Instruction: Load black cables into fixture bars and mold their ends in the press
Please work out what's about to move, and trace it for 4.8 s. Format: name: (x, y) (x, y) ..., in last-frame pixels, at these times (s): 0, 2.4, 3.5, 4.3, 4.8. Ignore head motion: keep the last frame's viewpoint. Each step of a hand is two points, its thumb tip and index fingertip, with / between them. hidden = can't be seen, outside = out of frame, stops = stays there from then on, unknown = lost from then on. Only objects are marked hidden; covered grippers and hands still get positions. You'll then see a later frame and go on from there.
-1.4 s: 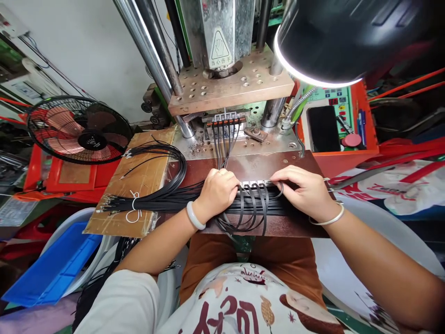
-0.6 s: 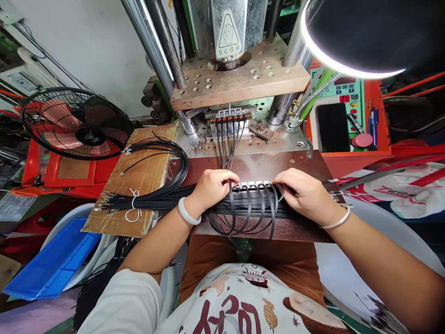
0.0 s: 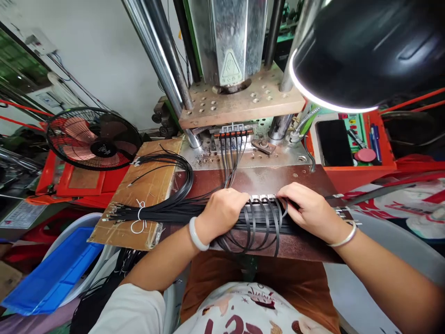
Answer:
metal fixture bar: (260, 198) (261, 195) (235, 132) stops
bunch of black cables: (257, 225) (263, 222) (230, 173) (231, 168) (231, 165)
bunch of black cables: (232, 160) (160, 158) (160, 154) stops
left hand: (239, 195)/(242, 198) (153, 149)/(137, 159) (214, 132)/(224, 124) (210, 147)/(216, 140) (210, 149)/(215, 129)
right hand: (281, 194)/(276, 196) (293, 186)/(287, 186) (250, 126)/(239, 124) (250, 136)/(249, 137) (260, 140)/(253, 135)

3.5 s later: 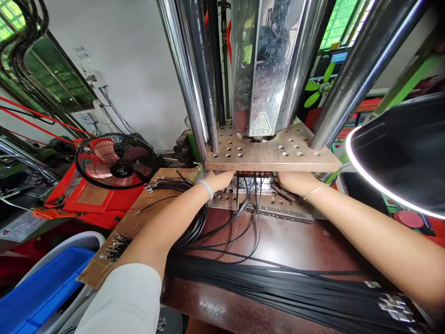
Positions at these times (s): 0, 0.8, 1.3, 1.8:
bunch of black cables: (247, 218) (249, 213) (250, 209) (245, 206)
left hand: (234, 174)/(244, 168) (230, 190)/(237, 183) (230, 193)/(236, 173) (188, 295)/(189, 281)
right hand: (272, 174)/(260, 170) (272, 184)/(270, 183) (285, 191)/(276, 184) unknown

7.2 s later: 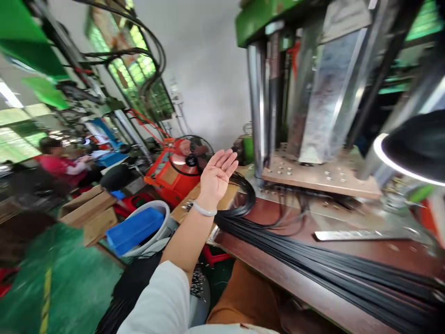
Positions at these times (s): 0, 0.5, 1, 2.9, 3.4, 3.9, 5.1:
metal fixture bar: (362, 236) (362, 236) (362, 236) (341, 231) (365, 239) (365, 239) hidden
bunch of black cables: hidden hidden hidden hidden (351, 257) (337, 260) (320, 256)
left hand: (225, 171)/(225, 151) (188, 172)/(180, 173) (314, 260)/(328, 259) (335, 239)/(355, 236) (245, 171)/(241, 171) (309, 236)/(321, 236) (356, 249)/(380, 264)

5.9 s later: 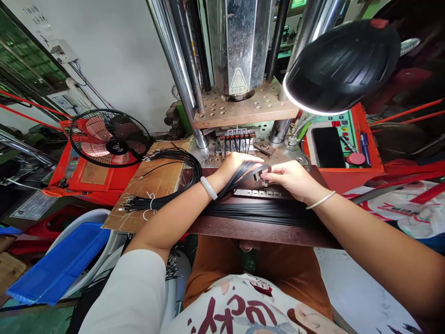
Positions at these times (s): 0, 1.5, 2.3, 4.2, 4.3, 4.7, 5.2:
metal fixture bar: (261, 193) (276, 192) (267, 192) (269, 198) (267, 195) (269, 192) (259, 192)
bunch of black cables: (243, 173) (264, 215) (260, 210) (262, 221) (261, 215) stops
left hand: (259, 165)/(262, 164) (265, 196)/(266, 198) (254, 184)/(260, 185) (255, 195)/(262, 190) (253, 192)/(254, 191) (249, 183)/(254, 185) (267, 169)/(278, 158)
right hand: (259, 177)/(264, 184) (291, 188)/(284, 186) (288, 196)/(281, 194) unknown

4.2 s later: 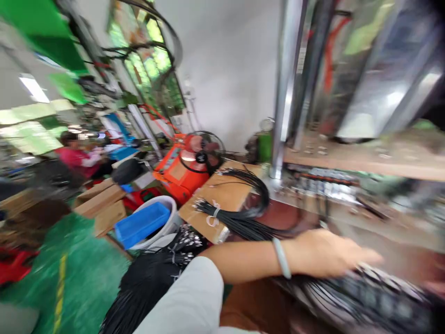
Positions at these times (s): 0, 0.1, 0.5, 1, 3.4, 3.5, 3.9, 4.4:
metal fixture bar: (323, 178) (323, 178) (323, 178) (323, 178) (323, 178) (323, 178) (348, 211) (357, 213)
metal fixture bar: (386, 276) (381, 269) (386, 267) (365, 258) (365, 258) (365, 258) (365, 258) (363, 264)
bunch of black cables: (320, 206) (320, 206) (320, 206) (320, 206) (312, 219) (328, 222) (316, 225) (247, 175)
bunch of black cables: (355, 302) (353, 292) (357, 292) (355, 289) (371, 300) (371, 300) (371, 300) (370, 307)
left hand: (352, 259)/(365, 258) (348, 252)/(348, 252) (343, 238)/(351, 244) (391, 233)/(420, 227) (328, 188)/(331, 199) (341, 190)/(349, 197) (361, 196)/(345, 210) (242, 159)/(236, 169)

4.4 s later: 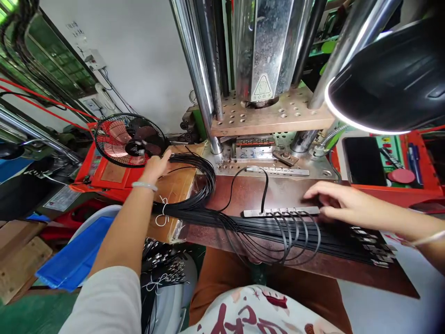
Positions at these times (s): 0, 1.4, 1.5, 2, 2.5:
metal fixture bar: (281, 212) (255, 146) (253, 146) stops
bunch of black cables: (289, 239) (249, 178) (248, 178) (249, 173) (246, 174)
left hand: (175, 146)/(172, 159) (241, 153)/(251, 146) (242, 151)/(247, 146) (228, 162)/(235, 153) (206, 232)/(207, 228)
right hand: (309, 202)/(301, 197) (264, 154)/(258, 145) (263, 152)/(261, 146) (287, 159)/(281, 148) (335, 268)/(326, 259)

